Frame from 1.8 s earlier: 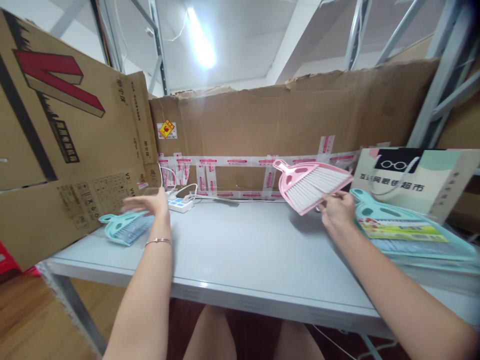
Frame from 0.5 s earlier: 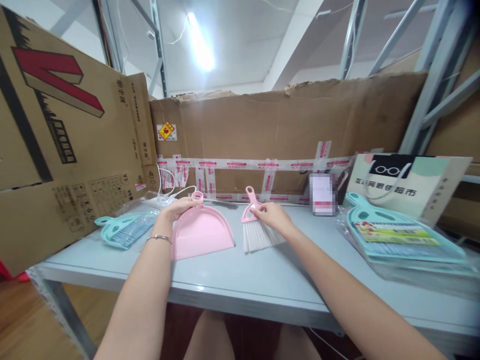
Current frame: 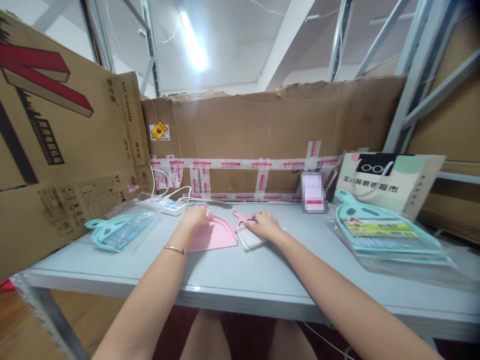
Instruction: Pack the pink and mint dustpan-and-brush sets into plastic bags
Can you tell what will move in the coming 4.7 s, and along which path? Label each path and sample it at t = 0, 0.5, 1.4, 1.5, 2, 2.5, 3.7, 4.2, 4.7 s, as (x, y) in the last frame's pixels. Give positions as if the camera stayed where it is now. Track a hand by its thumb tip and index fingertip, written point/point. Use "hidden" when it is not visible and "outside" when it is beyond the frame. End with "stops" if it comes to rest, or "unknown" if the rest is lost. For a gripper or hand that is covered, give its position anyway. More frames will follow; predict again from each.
pink dustpan: (212, 234) (214, 226) (198, 188) (200, 193) (212, 223) (216, 222) (203, 220) stops
pink brush with white bristles: (249, 231) (260, 233) (245, 215) (243, 227) (256, 223) (260, 222) (262, 222) (260, 227) (260, 227)
left hand: (212, 214)/(208, 212) (203, 208)/(210, 198) (187, 187)/(181, 178) unknown
right hand: (246, 223)/(253, 219) (248, 228)/(252, 225) (253, 222)/(248, 226) (252, 230)/(246, 235) (261, 228)/(254, 229) (256, 229)/(259, 228) (252, 227)/(252, 225) (392, 208)/(396, 212) (400, 206)/(405, 199)

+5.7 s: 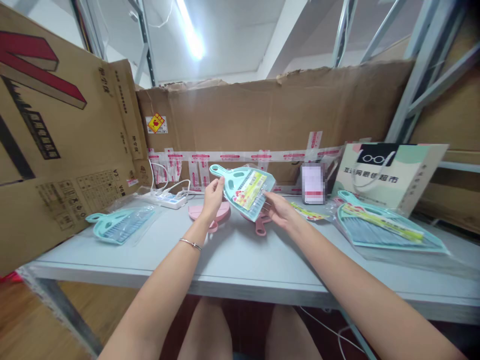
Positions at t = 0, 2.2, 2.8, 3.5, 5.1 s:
small mint dustpan: (244, 190) (257, 188) (252, 205) (220, 206) (212, 208)
small mint brush: (243, 189) (258, 185) (257, 200) (254, 211) (247, 220)
large mint dustpan: (383, 226) (383, 226) (383, 226) (383, 226) (358, 199)
large mint brush: (380, 226) (380, 226) (380, 226) (380, 226) (359, 197)
green and yellow label card: (250, 190) (297, 217) stops
green and yellow label card: (384, 223) (384, 223) (384, 223) (384, 223) (363, 195)
clear plastic bag: (247, 193) (154, 202) stops
clear plastic bag: (391, 235) (391, 235) (391, 235) (391, 235) (365, 205)
left hand: (225, 178)/(222, 191) (239, 181)/(239, 179) (253, 190)/(254, 179) (215, 208)/(216, 209) (232, 192)/(235, 190)
right hand: (262, 193)/(260, 194) (278, 189)/(280, 187) (256, 197)/(256, 191) (261, 213)/(256, 211) (380, 198)/(385, 195)

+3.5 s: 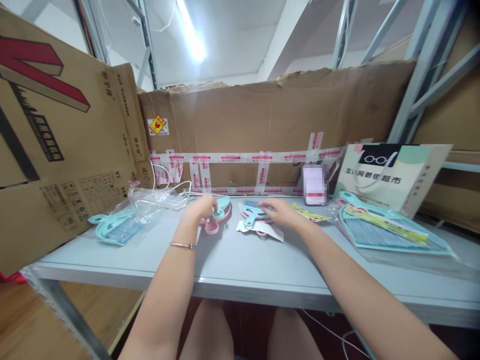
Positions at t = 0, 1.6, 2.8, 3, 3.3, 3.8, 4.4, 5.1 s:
large mint dustpan: (384, 226) (362, 200) (244, 198) (248, 199) (254, 201) (289, 184) (261, 200) (227, 185)
large mint brush: (382, 226) (360, 198) (245, 199) (249, 199) (255, 200) (287, 183) (264, 197) (290, 178)
green and yellow label card: (385, 224) (364, 196) (237, 185) (240, 185) (223, 183) (192, 197) stops
clear plastic bag: (393, 235) (367, 206) (242, 188) (241, 190) (222, 185) (149, 187) (152, 197) (152, 197)
left hand: (216, 210)/(216, 210) (233, 194)/(236, 192) (214, 178)/(210, 192) (218, 178)/(215, 191) (200, 178)/(201, 189) (155, 194)/(128, 193) (240, 198)/(241, 180) (231, 179)/(225, 172)
right hand: (261, 214)/(256, 213) (382, 199)/(386, 197) (262, 197)/(275, 196) (266, 197)/(275, 195) (272, 195)/(279, 191) (306, 186)/(316, 183) (278, 194)/(284, 190) (280, 186)/(281, 179)

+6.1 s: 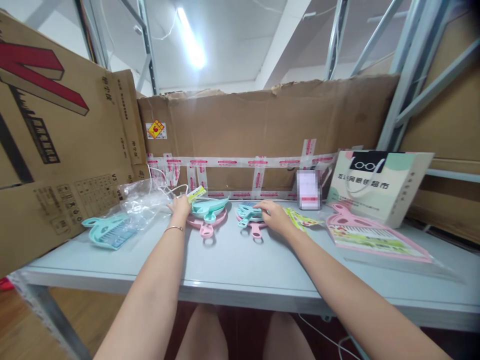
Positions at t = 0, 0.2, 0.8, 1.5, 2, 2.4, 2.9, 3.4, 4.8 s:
pink dustpan: (366, 232) (366, 232) (366, 232) (366, 232) (367, 217) (368, 205) (237, 210) (242, 225) (250, 194)
pink brush with white bristles: (363, 229) (363, 229) (363, 229) (363, 229) (364, 213) (365, 201) (235, 206) (241, 221) (251, 192)
green and yellow label card: (196, 194) (197, 196) (184, 193) (295, 197) (298, 220) stops
green and yellow label card: (371, 242) (371, 242) (371, 242) (371, 242) (373, 226) (374, 215) (242, 217) (279, 235) (279, 235)
clear plastic bag: (378, 242) (378, 242) (378, 242) (378, 242) (377, 228) (377, 217) (242, 219) (245, 230) (262, 196)
left hand: (188, 203)/(188, 200) (188, 203)/(189, 201) (192, 202)/(197, 195) (246, 209)/(261, 199) (242, 203)/(254, 200) (235, 192)/(242, 185) (221, 187)/(216, 175) (238, 201)/(234, 200) (239, 188)/(228, 196)
right hand: (264, 211)/(252, 210) (264, 210)/(253, 210) (264, 208)/(255, 209) (286, 203)/(292, 198) unknown

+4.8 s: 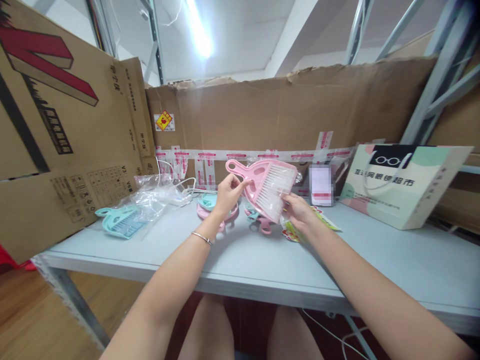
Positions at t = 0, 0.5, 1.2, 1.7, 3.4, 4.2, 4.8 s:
pink dustpan: (265, 187) (277, 190) (263, 196) (256, 192) (249, 224) (248, 219) (251, 219)
pink brush with white bristles: (265, 185) (276, 187) (263, 193) (257, 190) hidden (248, 214) (250, 214)
clear plastic bag: (277, 190) (141, 166) (104, 203) stops
left hand: (250, 181)/(239, 189) (168, 178)/(150, 178) (192, 166)/(192, 163) (242, 190)/(244, 176) (246, 193)/(246, 190) (246, 189)/(246, 199) (248, 194)/(247, 204)
right hand: (276, 195)/(276, 192) (287, 196)/(288, 191) (275, 201)/(275, 195) (278, 193)/(281, 183) unknown

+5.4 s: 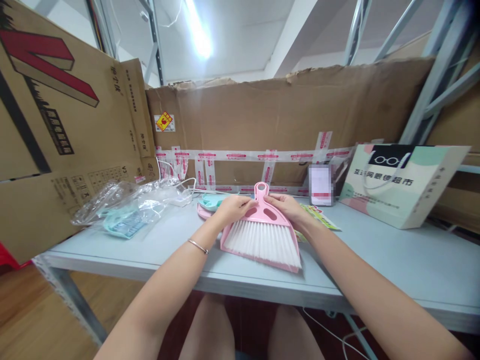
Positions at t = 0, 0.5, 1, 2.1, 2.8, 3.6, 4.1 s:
pink dustpan: (262, 232) (264, 234) (258, 226) (253, 213) (254, 213) (248, 201) (249, 200)
pink brush with white bristles: (262, 226) (264, 228) (258, 221) (253, 209) (254, 209) (247, 197) (248, 195)
green and yellow label card: (301, 235) (301, 235) (301, 235) (301, 235) (286, 190) (254, 209) (258, 208)
left hand: (255, 202)/(250, 214) (257, 203)/(252, 215) (252, 198)/(246, 211) (250, 199)/(245, 203) (249, 198)/(244, 202) (241, 186)/(240, 195) (252, 203)/(246, 192)
right hand: (261, 198)/(258, 201) (261, 200)/(261, 203) (260, 200)/(255, 205) (279, 194)/(281, 194) (292, 191)/(294, 191) (260, 207)/(262, 202) (263, 205)/(267, 201)

